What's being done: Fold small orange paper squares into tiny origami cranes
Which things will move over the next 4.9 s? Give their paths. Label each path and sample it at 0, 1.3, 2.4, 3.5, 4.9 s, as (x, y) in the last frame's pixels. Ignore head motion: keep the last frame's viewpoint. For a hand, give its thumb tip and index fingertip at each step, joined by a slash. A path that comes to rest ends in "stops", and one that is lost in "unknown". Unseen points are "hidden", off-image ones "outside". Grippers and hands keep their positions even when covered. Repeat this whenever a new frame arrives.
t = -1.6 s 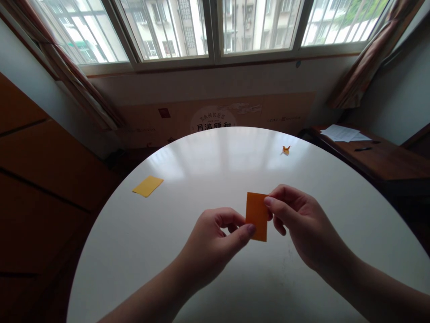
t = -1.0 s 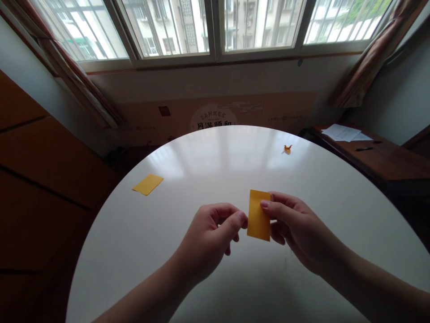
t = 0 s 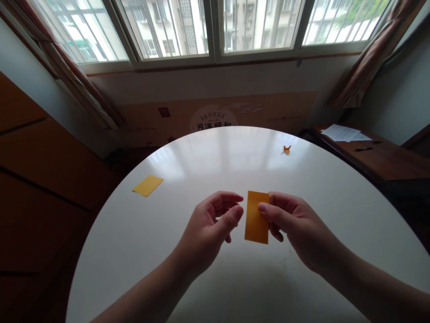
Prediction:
folded orange paper: (257, 216) (256, 240) (236, 206) (245, 239) (259, 199)
left hand: (245, 208)/(244, 204) (249, 221)/(249, 231) (221, 189)/(221, 199) (248, 222)/(242, 226) (230, 202)/(229, 208)
right hand: (256, 205)/(261, 221) (247, 228)/(253, 232) (267, 194)/(268, 199) (244, 223)/(245, 228) (267, 180)/(267, 187)

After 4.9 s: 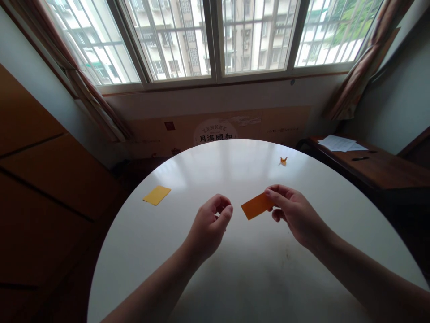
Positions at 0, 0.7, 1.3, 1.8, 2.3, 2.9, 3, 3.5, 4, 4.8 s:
folded orange paper: (257, 205) (246, 235) (258, 206) (247, 227) (253, 220) (248, 220) (248, 219) (248, 217) (241, 237) (241, 221)
left hand: (233, 209)/(232, 214) (247, 221)/(245, 227) (238, 210)/(237, 217) (246, 220)/(246, 228) (242, 218)/(242, 227) (245, 216)/(245, 223) (244, 217)/(243, 227) (238, 215)/(245, 216) (234, 216)/(244, 222) (237, 207)/(237, 198)
right hand: (263, 189)/(264, 195) (244, 218)/(246, 223) (266, 191)/(265, 195) (246, 218)/(246, 220) (253, 208)/(255, 214) (249, 210)/(249, 215) (250, 209)/(249, 214) (255, 196)/(252, 202) (248, 212)/(240, 209) (249, 208)/(250, 215)

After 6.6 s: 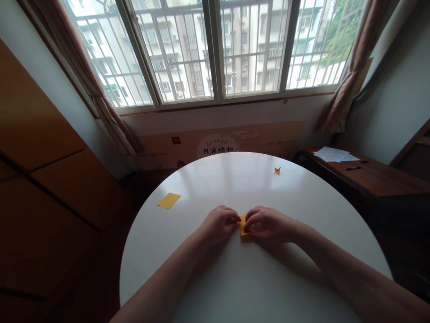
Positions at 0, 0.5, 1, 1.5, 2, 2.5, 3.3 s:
folded orange paper: (243, 225) (243, 225) (250, 232) (249, 227) (250, 227) (248, 230) (248, 235)
left hand: (235, 223)/(243, 224) (239, 237)/(244, 239) (241, 244)/(251, 250) (239, 242)/(250, 243) (242, 242)/(253, 247) (241, 240)/(247, 247) (241, 260)/(251, 247)
right hand: (250, 237)/(246, 234) (248, 236)/(245, 235) (257, 238)/(254, 239) (255, 233)/(252, 238) (256, 235)/(254, 239) (254, 232)/(257, 237) (253, 232)/(259, 238)

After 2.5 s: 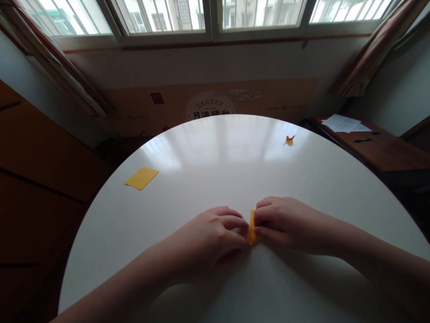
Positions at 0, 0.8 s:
left hand: (243, 250)/(252, 261) (240, 270)/(254, 250)

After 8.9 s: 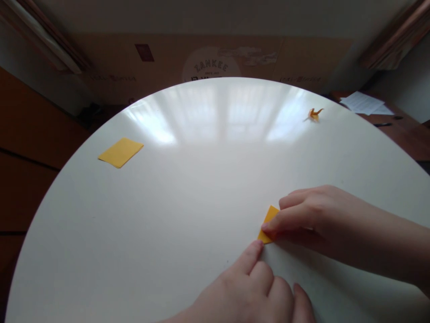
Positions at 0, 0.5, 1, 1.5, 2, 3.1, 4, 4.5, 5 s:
folded orange paper: (270, 225) (270, 225) (276, 226) (272, 236) (275, 239) (283, 246) (271, 259) (269, 253) (268, 256)
left hand: (288, 301)/(295, 290) (286, 313)/(281, 300) (288, 316)/(289, 295) (269, 316)/(271, 296) (255, 247)/(251, 250) (271, 237)/(252, 247) (257, 292)/(285, 295) (255, 293)/(267, 308) (247, 295)/(260, 307)

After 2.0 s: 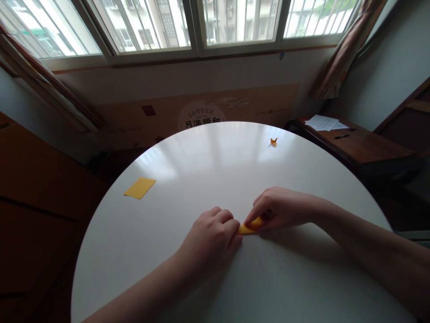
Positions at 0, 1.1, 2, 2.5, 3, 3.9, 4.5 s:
folded orange paper: (249, 227) (245, 221) (246, 237) (244, 234) (245, 237) (241, 241) (244, 244)
left hand: (237, 234)/(236, 238) (238, 217)/(232, 229) (237, 254)/(253, 255) (236, 256)/(244, 264) (232, 260)/(240, 263) (222, 250)/(228, 254) (218, 266)/(235, 261)
right hand: (260, 233)/(246, 228) (255, 216)/(242, 209) (255, 246)/(253, 247) (252, 238)/(252, 241) (254, 236)/(254, 242) (245, 243)/(261, 248) (250, 245)/(263, 251)

